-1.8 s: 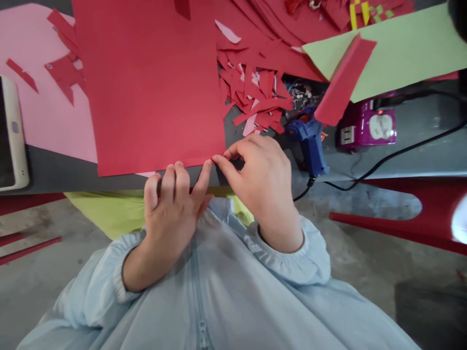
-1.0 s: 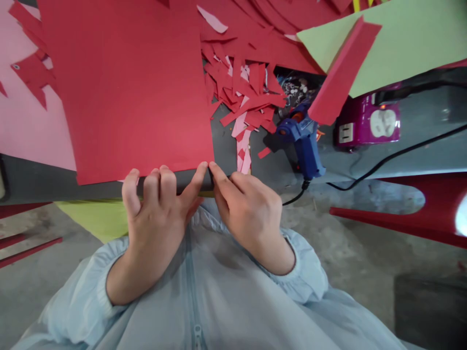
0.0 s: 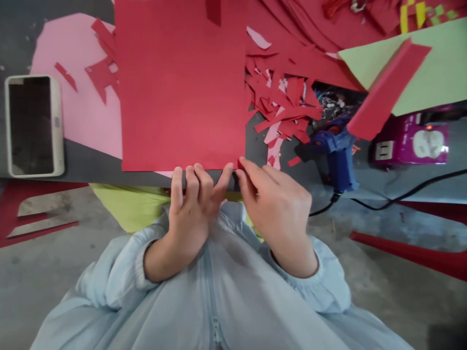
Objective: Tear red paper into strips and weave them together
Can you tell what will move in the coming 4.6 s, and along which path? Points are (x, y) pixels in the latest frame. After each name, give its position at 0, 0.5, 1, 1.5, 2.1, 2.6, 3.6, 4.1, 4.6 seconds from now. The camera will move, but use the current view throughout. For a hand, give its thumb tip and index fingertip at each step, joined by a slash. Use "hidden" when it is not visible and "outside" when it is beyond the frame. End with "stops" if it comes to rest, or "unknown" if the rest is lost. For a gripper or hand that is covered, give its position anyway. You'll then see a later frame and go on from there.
large red paper sheet: (182, 76) (182, 83) (182, 80) (181, 79) (180, 77) (181, 77) (179, 77) (179, 81) (172, 85)
left hand: (222, 195)/(230, 165) (213, 196)/(230, 169) (213, 197)/(229, 169) (213, 194)/(228, 168) (216, 192)/(229, 166) (222, 193)/(230, 166) (172, 193)/(174, 161) (147, 192)/(141, 160) (124, 196)/(115, 169)
right hand: (241, 174)/(241, 159) (237, 165)/(245, 167) (239, 161)/(246, 166) (242, 167)/(241, 162) (240, 188)/(236, 171) (245, 188)/(242, 168) (249, 191)/(241, 170) (251, 195)/(240, 173) (246, 193)/(240, 174)

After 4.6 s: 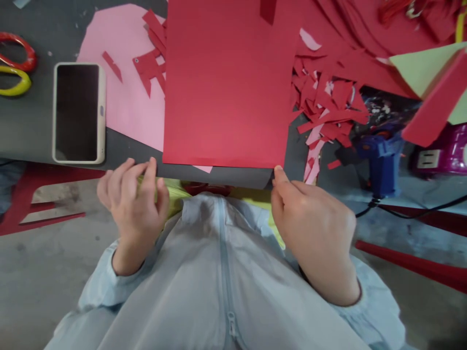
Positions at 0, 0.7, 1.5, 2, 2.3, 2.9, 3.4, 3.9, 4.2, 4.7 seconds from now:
large red paper sheet: (228, 74) (227, 67) (234, 67) (233, 67) (233, 68) (234, 69) (239, 65) (245, 65) (246, 63) (249, 62)
left hand: (160, 185)/(156, 157) (187, 188)/(194, 160) (189, 186)/(197, 158) (192, 188)/(190, 159) (195, 189)/(192, 158) (211, 192)/(214, 161) (229, 194)/(235, 161) (247, 194)/(252, 161) (254, 193)/(270, 161) (253, 190)/(278, 162)
right hand: (286, 189)/(277, 171) (282, 193)/(276, 167) (280, 155)/(279, 159) (272, 154)/(280, 164) (272, 155)/(280, 165) (271, 160)/(279, 164) (275, 158)/(279, 163) (277, 156)/(281, 162) (287, 161)/(287, 165) (298, 168)/(282, 169)

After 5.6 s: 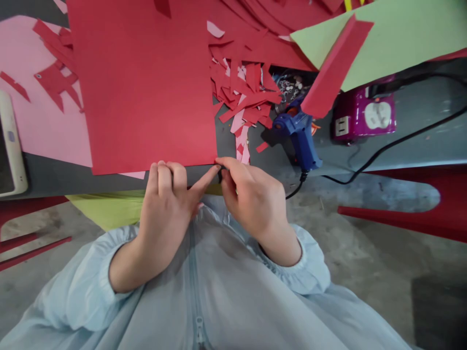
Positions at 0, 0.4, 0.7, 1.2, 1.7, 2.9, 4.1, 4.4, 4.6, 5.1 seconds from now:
large red paper sheet: (144, 72) (144, 75) (142, 76) (140, 80) (141, 79) (138, 84) (132, 83) (134, 81) stops
left hand: (196, 198)/(214, 167) (177, 205)/(184, 178) (178, 202)/(184, 180) (201, 195)/(189, 167) (184, 198)/(178, 169) (155, 205)/(144, 178) (127, 208)/(114, 179) (132, 204)/(123, 176) (130, 205)/(121, 176) (136, 204)/(121, 173)
right hand: (229, 176)/(215, 165) (219, 185)/(199, 162) (226, 187)/(210, 164) (223, 189)/(212, 167) (222, 188)/(210, 165) (220, 190)/(215, 170) (219, 179)/(216, 166) (214, 171)/(218, 157) (216, 171)/(219, 157) (209, 165)/(215, 168)

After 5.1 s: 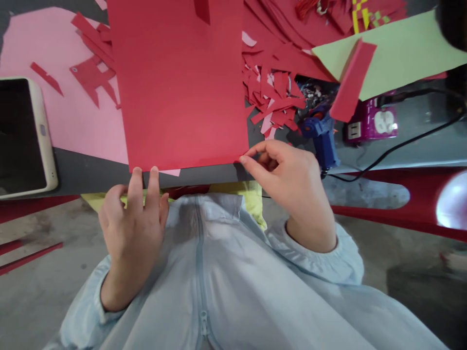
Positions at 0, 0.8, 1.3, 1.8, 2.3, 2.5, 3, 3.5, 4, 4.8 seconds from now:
large red paper sheet: (181, 74) (184, 78) (185, 78) (185, 78) (187, 76) (187, 76) (188, 75) (189, 74) (190, 75) (194, 73)
left hand: (165, 200)/(156, 167) (173, 198)/(168, 167) (174, 198)/(168, 166) (172, 197)/(171, 165) (181, 197)/(186, 166) (183, 195)/(192, 166) (191, 194)/(205, 167) (207, 191)/(218, 167) (209, 191)/(222, 166) (211, 193)/(217, 164)
right hand: (242, 161)/(246, 164) (233, 159)/(244, 167) (224, 157)/(237, 168) (223, 157)/(236, 166) (222, 157)/(233, 164) (222, 156)/(232, 164) (223, 156)/(232, 162) (222, 155)/(231, 159) (242, 159)/(249, 166) (239, 157)/(247, 166)

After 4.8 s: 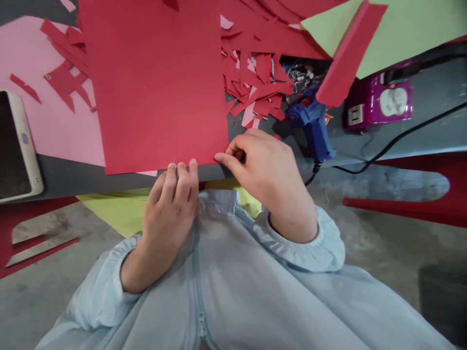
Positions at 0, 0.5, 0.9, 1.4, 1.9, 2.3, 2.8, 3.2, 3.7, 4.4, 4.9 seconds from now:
left hand: (192, 194)/(194, 163) (191, 191)/(200, 163) (195, 190)/(209, 164) (192, 192)/(206, 161) (193, 189)/(206, 164) (193, 189)/(209, 163) (193, 186)/(221, 158) (191, 184)/(228, 156) (192, 198)/(204, 163) (195, 197)/(214, 167) (191, 195)/(199, 167)
right hand: (218, 155)/(228, 164) (219, 155)/(228, 164) (221, 153)/(228, 162) (221, 152)/(228, 159) (221, 152)/(227, 159) (222, 153)/(226, 158) (247, 164)/(239, 165) (252, 175)/(238, 173) (247, 183)/(233, 178) (236, 185)/(221, 161) (238, 185)/(224, 168)

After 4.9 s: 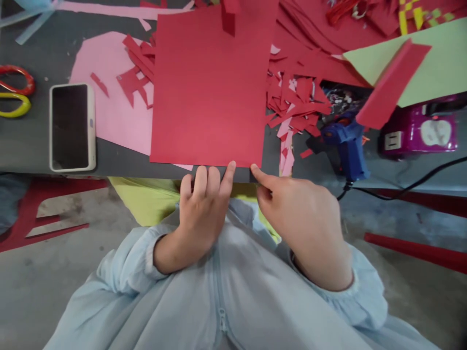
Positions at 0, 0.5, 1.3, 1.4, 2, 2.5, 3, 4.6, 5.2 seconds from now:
large red paper sheet: (210, 83) (208, 86) (208, 86) (207, 86) (216, 95) (214, 101) (207, 104) hidden (213, 175)
left hand: (219, 190)/(232, 165) (163, 191)/(178, 164) (146, 189)/(154, 162) (147, 188)/(154, 162) (154, 185)/(152, 157) (170, 186)/(171, 156) (153, 169)/(158, 161) unknown
right hand: (267, 187)/(253, 171) (265, 186)/(255, 173) (268, 189)/(257, 173) (268, 189)/(255, 172) (253, 196)/(251, 162) (246, 197)/(233, 174) (227, 198)/(210, 180) unknown

